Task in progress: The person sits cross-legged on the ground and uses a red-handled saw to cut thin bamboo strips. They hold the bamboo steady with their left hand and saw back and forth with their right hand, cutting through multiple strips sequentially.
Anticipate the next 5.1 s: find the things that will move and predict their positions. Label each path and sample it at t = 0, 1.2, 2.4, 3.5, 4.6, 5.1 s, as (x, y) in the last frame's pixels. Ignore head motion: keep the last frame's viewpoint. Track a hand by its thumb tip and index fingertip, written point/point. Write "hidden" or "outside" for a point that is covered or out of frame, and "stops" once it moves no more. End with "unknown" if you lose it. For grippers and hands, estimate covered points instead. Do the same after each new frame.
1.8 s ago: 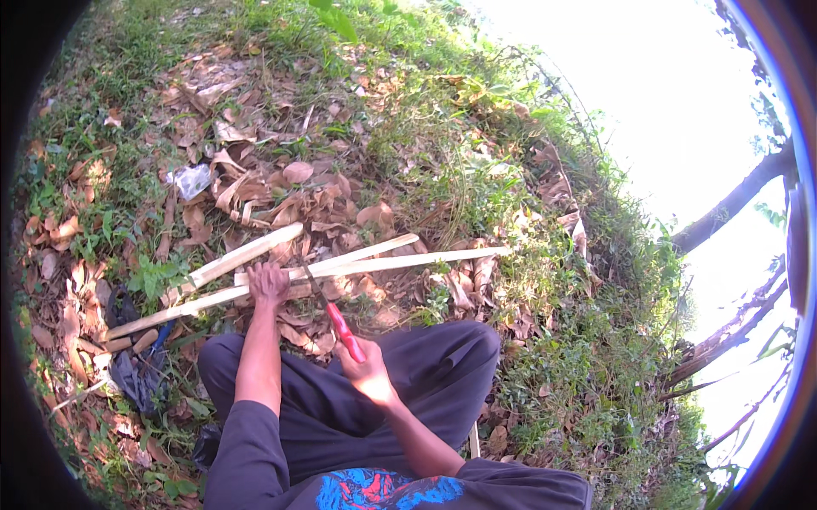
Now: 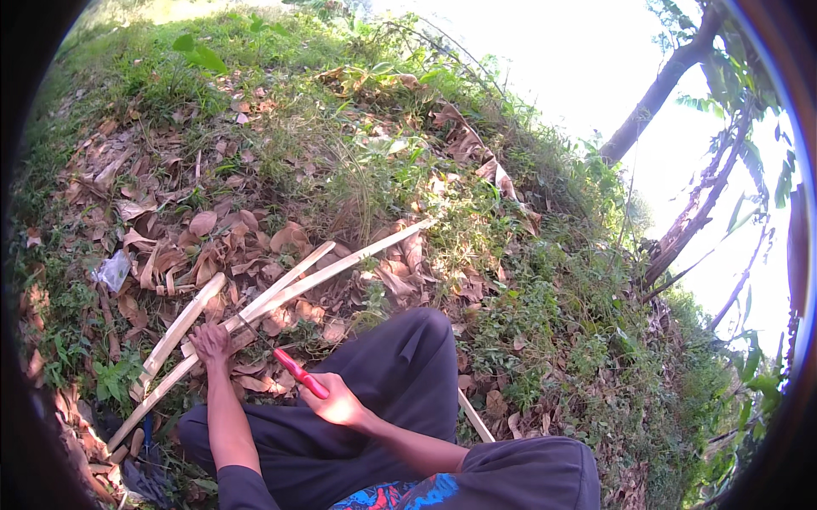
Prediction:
red-handled hand saw: (277, 352) (279, 352) (278, 357) (263, 339) (266, 340) (258, 340)
right hand: (302, 387)/(313, 396) (304, 396)/(310, 397) (310, 395)/(320, 401) (289, 377)/(300, 385) (292, 378)/(304, 385) (285, 377)/(298, 384)

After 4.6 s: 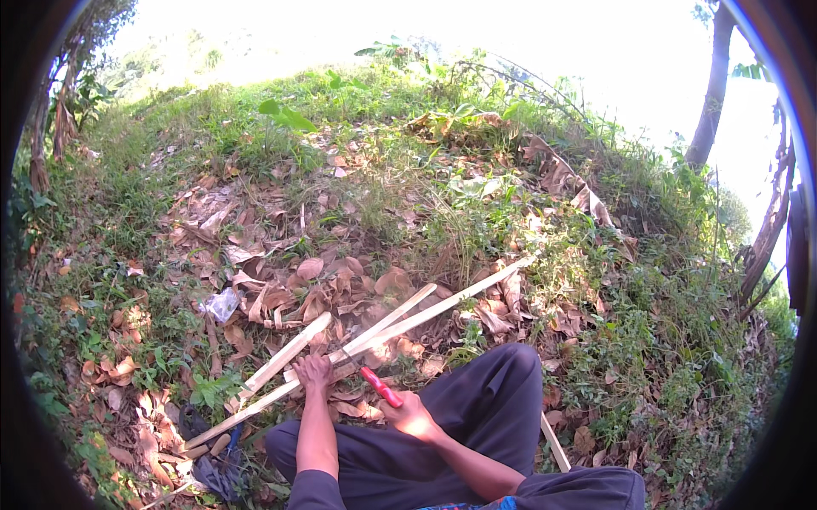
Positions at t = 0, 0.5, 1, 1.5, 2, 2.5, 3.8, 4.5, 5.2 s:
red-handled hand saw: (364, 371) (357, 371) (355, 369) (363, 366) (355, 363) (359, 364) (378, 391) (363, 387) (386, 375)
long thin bamboo strip: (355, 349) (352, 351) (345, 353) (341, 355) (339, 356) (338, 357) (351, 346) (343, 343) (356, 343)
shorter thin bamboo strip: (365, 335) (364, 336) (363, 336) (363, 335) (363, 335) (362, 336) (359, 334) (341, 331) (359, 331)
left hand: (322, 356)/(317, 361) (322, 357)/(316, 361) (324, 356)/(318, 360) (325, 354)/(319, 360) (324, 355)/(319, 360) (326, 356)/(319, 362) (318, 356)/(312, 358) (307, 352)/(304, 357) (336, 358)/(331, 347)
right hand: (384, 405)/(395, 412) (377, 404)/(389, 411) (376, 401)/(386, 409) (386, 399)/(396, 409) (375, 394)/(385, 401) (380, 396)/(390, 403) (402, 430)/(408, 434) (383, 429)/(391, 431) (406, 412)/(414, 422)

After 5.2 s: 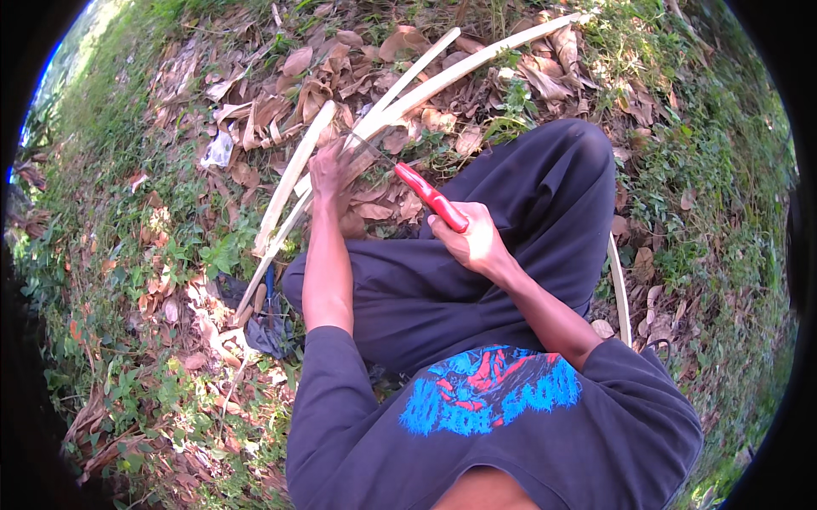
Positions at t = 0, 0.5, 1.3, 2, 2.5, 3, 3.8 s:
red-handled hand saw: (398, 168) (403, 166) (388, 165) (393, 155) (377, 150) (376, 147) (398, 175)
right hand: (431, 219)/(444, 231) (435, 220)/(447, 228) (424, 211)/(438, 214) (431, 201)/(443, 206) (412, 192)/(424, 202) (410, 187)/(422, 193) (434, 222)/(441, 227)

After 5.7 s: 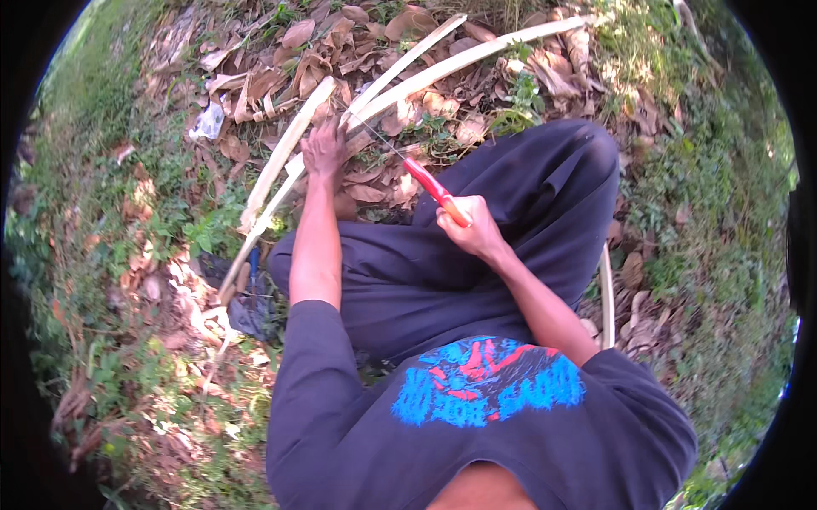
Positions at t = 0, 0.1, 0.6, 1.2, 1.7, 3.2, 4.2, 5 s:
red-handled hand saw: (407, 162) (406, 160) (412, 152) (399, 137) (404, 135) (477, 75) (384, 125) (391, 131)
long thin bamboo strip: (371, 110) (371, 110) (358, 127) (346, 132) (345, 131) (350, 124) (362, 116) (365, 116)
right hand: (434, 210)/(441, 217) (443, 212)/(449, 217) (442, 200)/(452, 211) (432, 177)/(443, 191) (438, 180)/(449, 191) (524, 108)/(535, 135) (414, 170)/(424, 182) (419, 181)/(430, 187)

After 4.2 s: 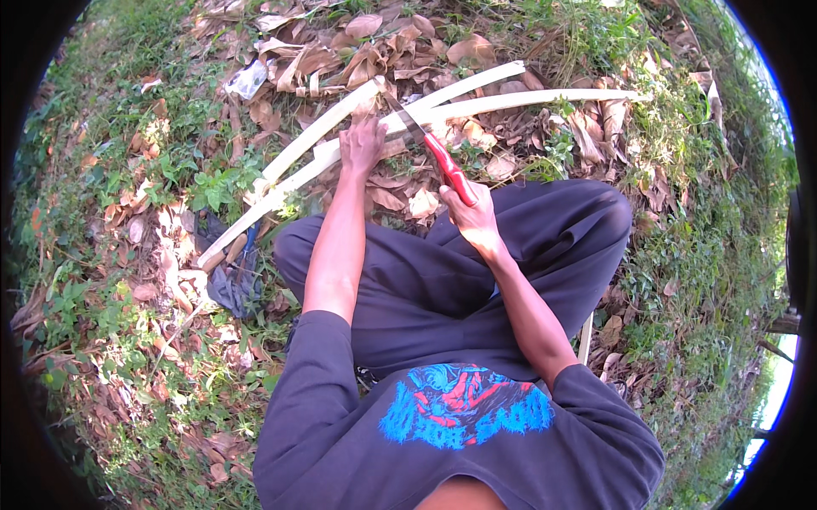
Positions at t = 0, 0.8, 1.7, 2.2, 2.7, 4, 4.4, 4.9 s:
red-handled hand saw: (428, 138) (431, 145) (439, 147) (435, 155) (440, 146) (485, 167) (443, 155) (426, 154)
right hand: (443, 189)/(449, 202) (445, 200)/(452, 209) (459, 201)/(465, 216) (457, 206)/(461, 221) (458, 204)/(465, 216) (499, 228)/(502, 248) (461, 217)/(470, 230) (443, 208)/(449, 220)

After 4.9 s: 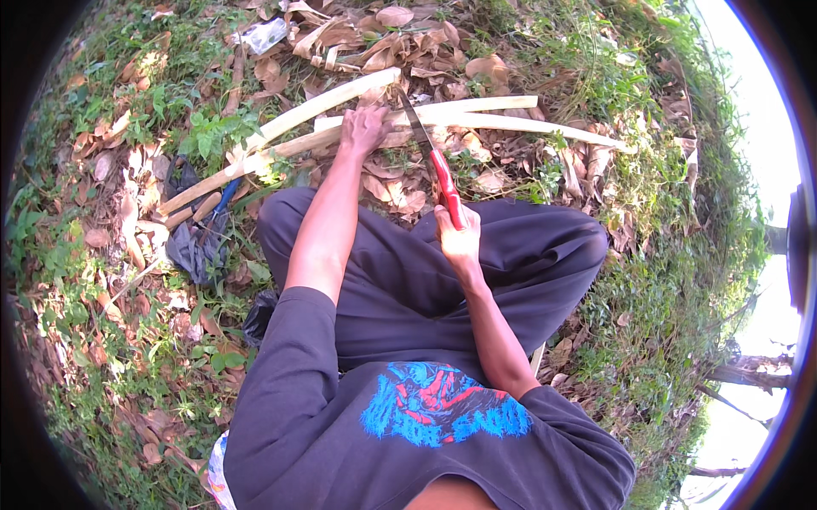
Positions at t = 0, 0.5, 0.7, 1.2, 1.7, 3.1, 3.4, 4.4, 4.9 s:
red-handled hand saw: (433, 152) (427, 152) (424, 151) (422, 161) (436, 153) (437, 139) (425, 113) (418, 126) (429, 156)
left hand: (391, 124)/(386, 111) (395, 114)/(383, 111) stops
right hand: (437, 207)/(440, 220) (428, 207)/(434, 218) (422, 206)/(427, 217) (421, 224)/(424, 230) (437, 212)/(438, 228) (435, 204)/(438, 215) (426, 165)/(426, 177) (420, 175)/(427, 188) (428, 212)/(430, 220)

